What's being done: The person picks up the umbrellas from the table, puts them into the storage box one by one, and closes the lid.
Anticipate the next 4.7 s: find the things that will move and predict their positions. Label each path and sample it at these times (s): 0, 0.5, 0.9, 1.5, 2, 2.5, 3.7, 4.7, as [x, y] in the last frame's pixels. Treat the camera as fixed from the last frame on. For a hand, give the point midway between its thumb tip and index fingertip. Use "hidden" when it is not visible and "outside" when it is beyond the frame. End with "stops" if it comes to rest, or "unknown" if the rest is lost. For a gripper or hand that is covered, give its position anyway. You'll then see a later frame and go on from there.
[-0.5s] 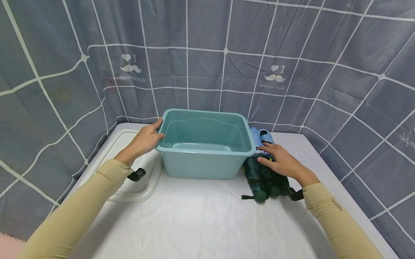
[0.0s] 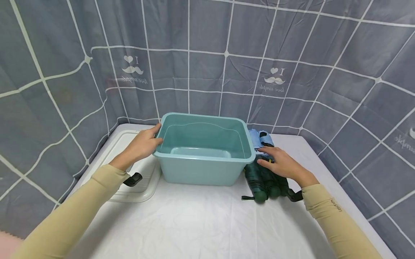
dark green folded umbrella: [255, 181] [255, 181] [255, 181] [255, 181] [254, 182] [254, 183] [257, 174] [265, 151]
right hand: [256, 156] [255, 158] [248, 162] [245, 164] [245, 167] [241, 167] [247, 157] [259, 135]

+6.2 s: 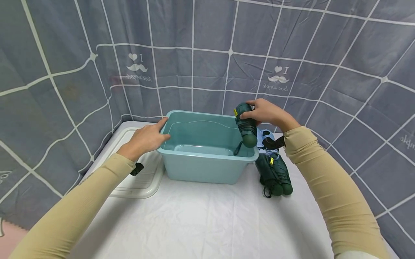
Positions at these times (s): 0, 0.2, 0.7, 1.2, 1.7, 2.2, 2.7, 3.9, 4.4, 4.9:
dark green folded umbrella: [246, 124] [240, 124] [223, 125] [213, 129] [203, 133] [195, 137] [190, 141] [180, 145] stops
right hand: [241, 109] [235, 109] [218, 111] [206, 116] [196, 123] [187, 130] [183, 135] [172, 141] [171, 144] [173, 140]

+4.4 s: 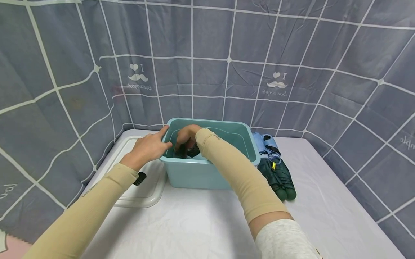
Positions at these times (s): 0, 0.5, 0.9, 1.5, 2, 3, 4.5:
right hand: [173, 151] [175, 147] [183, 141] [196, 136] [207, 133] [240, 124] [265, 143]

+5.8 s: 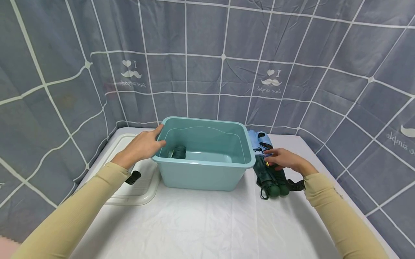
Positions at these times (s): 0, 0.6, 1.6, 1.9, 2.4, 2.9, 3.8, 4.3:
right hand: [262, 156] [258, 163] [255, 165] [255, 165] [254, 165] [253, 165] [253, 163] [254, 158]

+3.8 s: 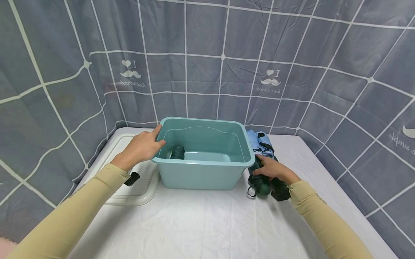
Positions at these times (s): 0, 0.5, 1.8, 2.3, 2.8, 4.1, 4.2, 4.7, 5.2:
dark green folded umbrella: [260, 175] [261, 170] [266, 151] [265, 145] [263, 142] [237, 134] [235, 134] [224, 135] [214, 137]
right hand: [252, 163] [254, 158] [261, 138] [258, 132] [257, 128] [230, 121] [227, 121] [215, 123] [206, 126]

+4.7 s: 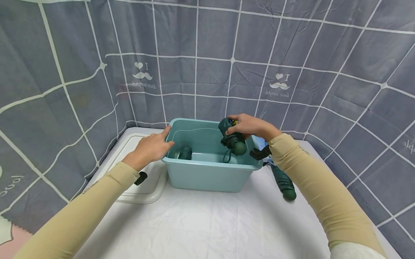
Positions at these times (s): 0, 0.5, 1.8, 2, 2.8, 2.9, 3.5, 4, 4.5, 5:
dark green folded umbrella: [232, 137] [223, 139] [209, 147] [208, 148] [204, 154] [203, 154] [197, 155] stops
right hand: [224, 125] [215, 128] [199, 139] [198, 146] [194, 153] [194, 154] [190, 152] [190, 150] [191, 150] [193, 147]

